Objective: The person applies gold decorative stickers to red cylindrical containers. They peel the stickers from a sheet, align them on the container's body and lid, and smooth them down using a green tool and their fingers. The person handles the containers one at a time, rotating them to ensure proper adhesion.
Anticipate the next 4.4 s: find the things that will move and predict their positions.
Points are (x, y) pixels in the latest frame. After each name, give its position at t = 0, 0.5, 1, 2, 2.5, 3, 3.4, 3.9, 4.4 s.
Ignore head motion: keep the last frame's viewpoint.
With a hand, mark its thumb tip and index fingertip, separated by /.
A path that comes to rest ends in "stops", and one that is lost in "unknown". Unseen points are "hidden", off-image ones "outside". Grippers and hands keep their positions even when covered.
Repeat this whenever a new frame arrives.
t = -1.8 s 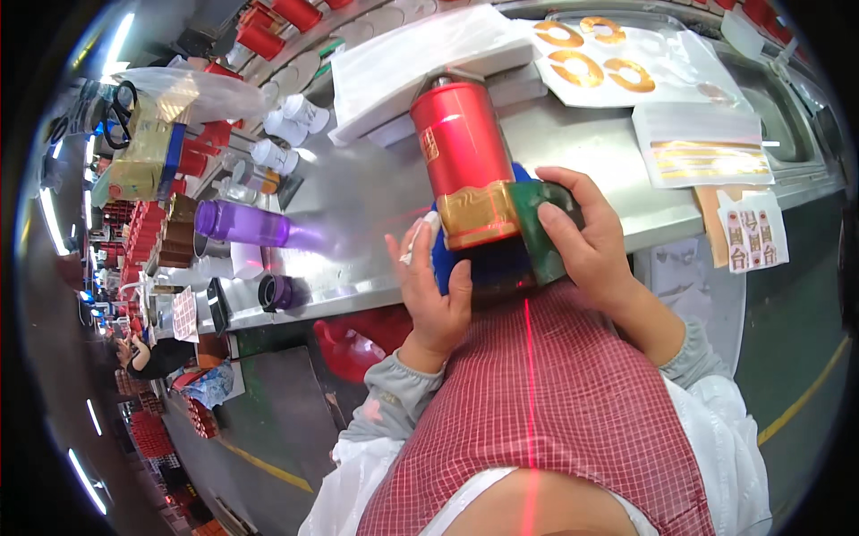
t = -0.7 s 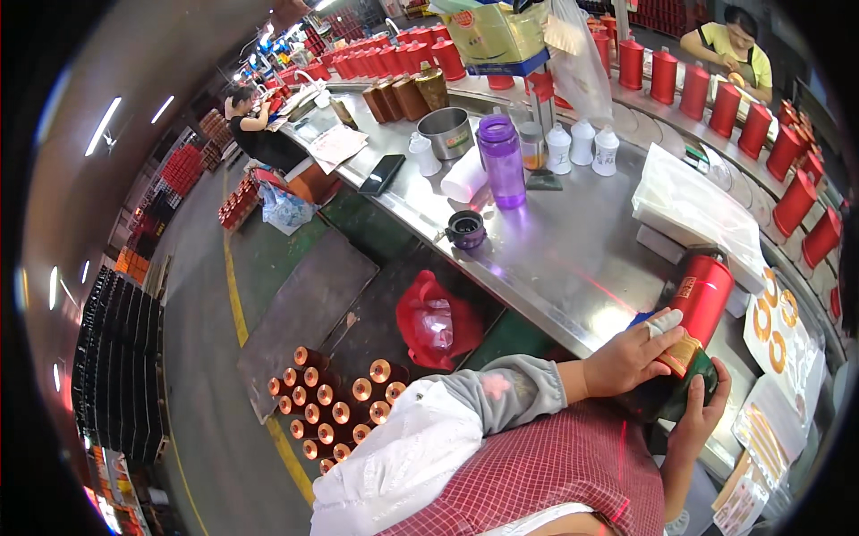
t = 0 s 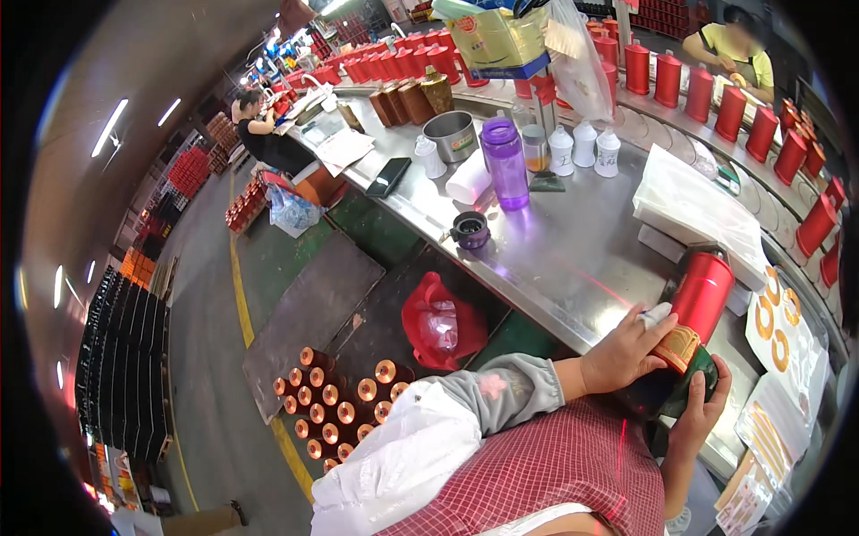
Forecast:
red bottle with gold labels: (694, 308) (703, 311) (735, 325) (734, 320) (731, 323) (747, 320) (733, 298) (686, 318) (680, 368)
green plastic scraper: (693, 382) (698, 378) (684, 383) (684, 385) (682, 387) (705, 399) hidden hidden hidden
left hand: (667, 366)/(683, 315) (663, 376)/(689, 329) (659, 371)/(671, 308) (661, 370)/(671, 309) (656, 364)/(659, 303) (659, 353)/(670, 293) (669, 256)/(677, 260) (717, 270)/(711, 284) (690, 295)/(681, 277)
right hand: (701, 373)/(713, 357) (695, 377)/(709, 362) (688, 376)/(702, 359) (686, 379)/(700, 362) (685, 382)/(699, 364) (704, 397)/(719, 382) (710, 269)/(714, 253) (666, 404)/(713, 346) (670, 394)/(687, 377)

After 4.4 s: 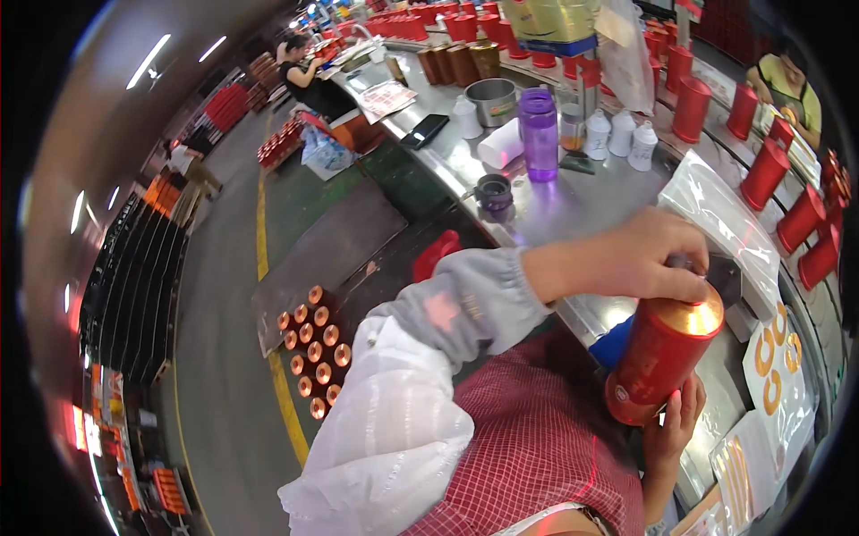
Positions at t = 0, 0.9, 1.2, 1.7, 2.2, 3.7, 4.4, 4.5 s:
red bottle with gold labels: (663, 351) (344, 250) (349, 285) (359, 325) (354, 317) stops
red cylindrical bottle: hidden hidden hidden hidden hidden (709, 205) (640, 228) (635, 224)
left hand: (694, 296)/(689, 276) (336, 239)/(329, 237) (343, 283)/(337, 285) (351, 329)/(346, 334) (417, 299)/(413, 294) (723, 194)/(722, 151) (648, 215)/(634, 189) (647, 245)/(617, 182)
right hand: (656, 401)/(676, 385) (541, 277)/(536, 239) (544, 266)/(533, 229) (554, 270)/(542, 230) (587, 225)/(574, 206) (758, 121)/(760, 137) (654, 243)/(668, 210) (638, 267)/(665, 203)

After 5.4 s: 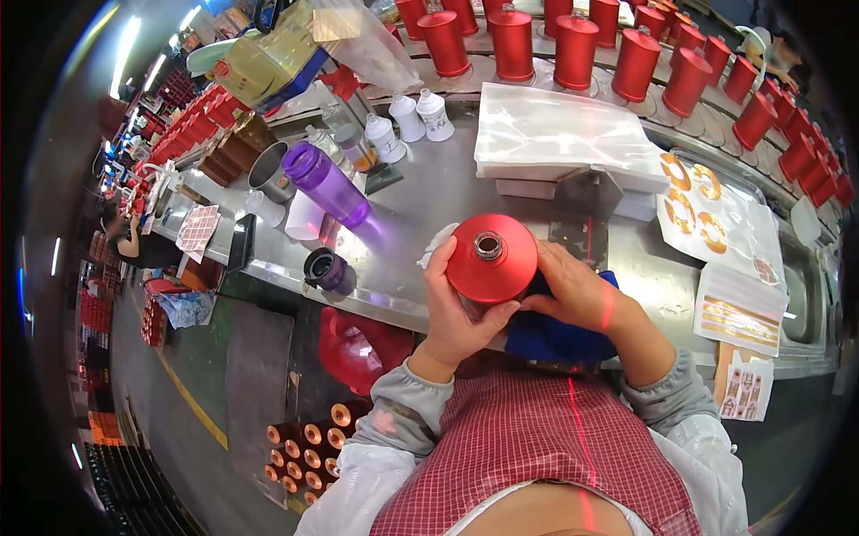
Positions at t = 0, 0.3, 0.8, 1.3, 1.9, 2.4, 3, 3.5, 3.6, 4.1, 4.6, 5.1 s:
red cylindrical bottle: (493, 265) (488, 264) (486, 270) (474, 274) (467, 277) (469, 275) (488, 267) (495, 264) (491, 260) (499, 258) stops
green plastic scraper: hidden hidden hidden hidden hidden hidden hidden (598, 257) (592, 260) (564, 270) (558, 267) (555, 236)
gold C-shaped sticker: (675, 172) (675, 172) (675, 172) (675, 172) (672, 173) (676, 166) (710, 184) (541, 216) (512, 268) (510, 256) (495, 261) (492, 262)
left hand: (517, 308)/(447, 240) (504, 314)/(433, 227) (467, 289)/(420, 220) (442, 285)/(410, 228) (433, 287)/(400, 230) (436, 287)/(404, 231) (478, 289)/(447, 224) (475, 283)/(467, 208) (459, 294)/(460, 213) (464, 243)/(466, 209) (477, 257)/(472, 207) (482, 269)/(473, 207)
right hand: (527, 305)/(520, 227) (563, 297)/(544, 251) (684, 284)/(671, 266) (715, 186)/(714, 178) (669, 174)/(675, 169) (683, 160)/(687, 157) (732, 173)/(733, 182) (578, 192)/(571, 201) (551, 226)/(558, 239) (551, 222)/(536, 218) (542, 235)/(532, 211) (533, 245)/(529, 208)

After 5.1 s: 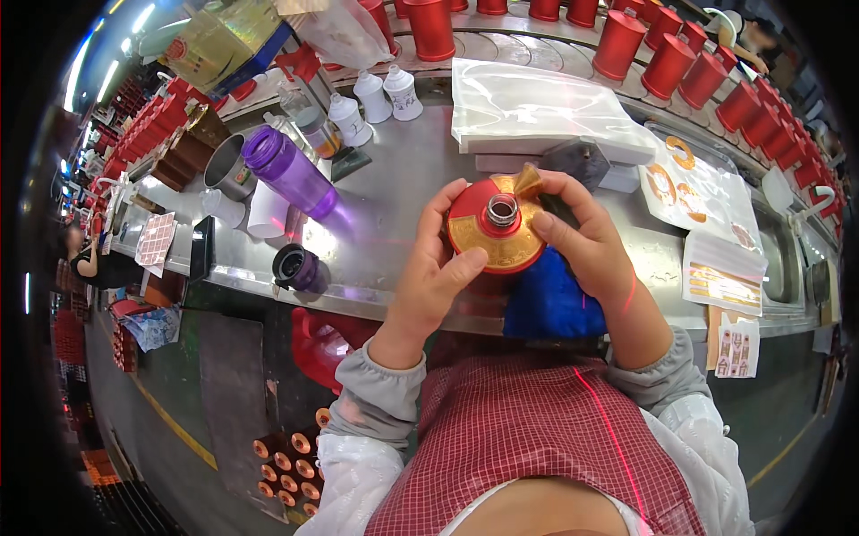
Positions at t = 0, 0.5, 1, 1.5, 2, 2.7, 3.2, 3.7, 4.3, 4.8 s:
left hand: (485, 250)/(463, 184) (483, 243)/(458, 181) (491, 249)/(458, 184) (484, 246)/(458, 183) (492, 249)/(459, 185) (482, 244)/(459, 185) (487, 249)/(460, 185) (487, 247)/(460, 185) (487, 248)/(460, 187) (471, 236)/(460, 189)
right hand: (537, 220)/(525, 182) (533, 219)/(522, 179) (527, 235)/(519, 181) (523, 242)/(518, 181) (525, 243)/(519, 183) (526, 237)/(521, 183) (529, 224)/(519, 183) (525, 225)/(515, 184) (522, 235)/(515, 185) (521, 237)/(518, 184)

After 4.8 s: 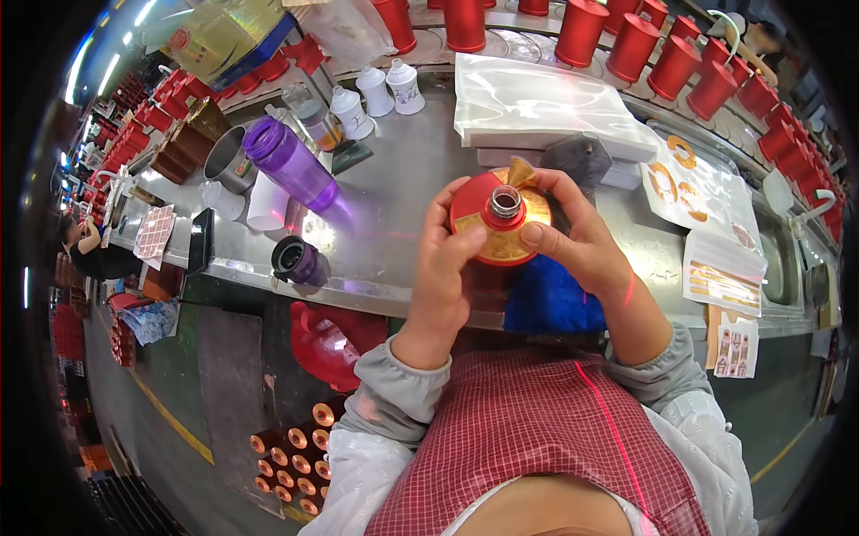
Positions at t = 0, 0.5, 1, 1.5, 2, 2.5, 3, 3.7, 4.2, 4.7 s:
green plastic scraper: (557, 214) (556, 222) (558, 206) (575, 203) (559, 195) (560, 195) (562, 205) (563, 202) (562, 185) hidden
gold C-shaped sticker: (509, 236) (508, 234) (516, 231) (517, 228) (519, 224) (517, 222) (502, 226) (506, 220) stops
left hand: (473, 229)/(462, 182) (505, 269)/(474, 226) (527, 274)/(515, 257) (521, 273)/(514, 258) (528, 272)/(529, 258) (527, 272)/(527, 257) (515, 252)/(445, 199) (499, 233)/(442, 175) (523, 266)/(475, 226) (539, 256)/(463, 206)
right hand: (524, 230)/(521, 178) (521, 232)/(525, 186) (533, 209)/(524, 183) (546, 207)/(546, 185) (545, 201)/(534, 176) (533, 197)/(519, 173) (530, 210)/(526, 178) (529, 203)/(526, 180) (530, 192)/(524, 172) (520, 151)/(491, 155)

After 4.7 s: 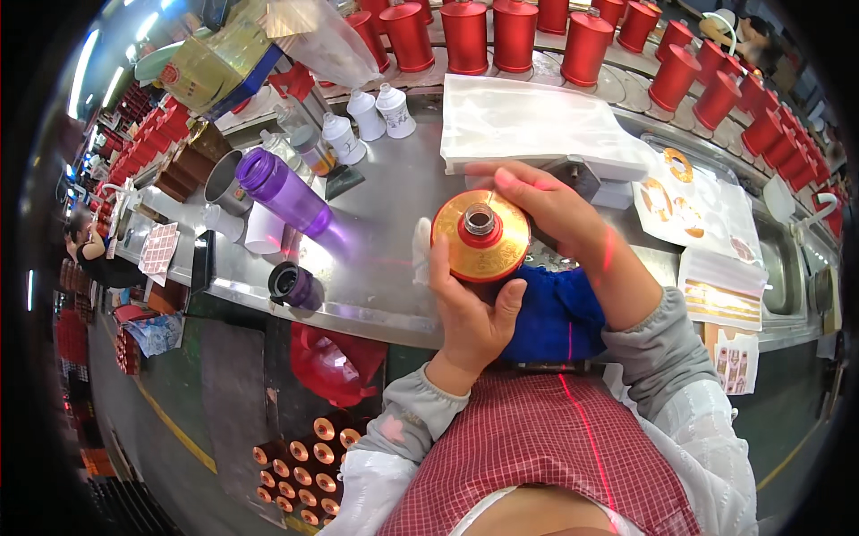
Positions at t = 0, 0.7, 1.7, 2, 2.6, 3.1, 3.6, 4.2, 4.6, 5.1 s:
green plastic scraper: hidden hidden hidden hidden hidden hidden (522, 291) (557, 286) (550, 289) (547, 302)
gold C-shaped sticker: (483, 249) (473, 253) (469, 253) (470, 255) (469, 255) (460, 242) (476, 248) (478, 252) stops
left hand: (518, 287)/(442, 237) (451, 259)/(427, 205) (413, 232)/(428, 204) (418, 229)/(428, 200) (440, 267)/(438, 226) (502, 295)/(504, 271) (499, 283)/(423, 189) (495, 295)/(431, 204) (491, 288)/(447, 236) (484, 285)/(465, 258)
right hand: (500, 179)/(473, 184) (510, 297)/(522, 219) (492, 261)/(497, 206) (500, 248)/(496, 208) (504, 246)/(500, 206) (515, 243)/(504, 201) (541, 286)/(531, 272) (558, 281)/(557, 264) (553, 283)/(550, 268) (548, 289)/(544, 276)

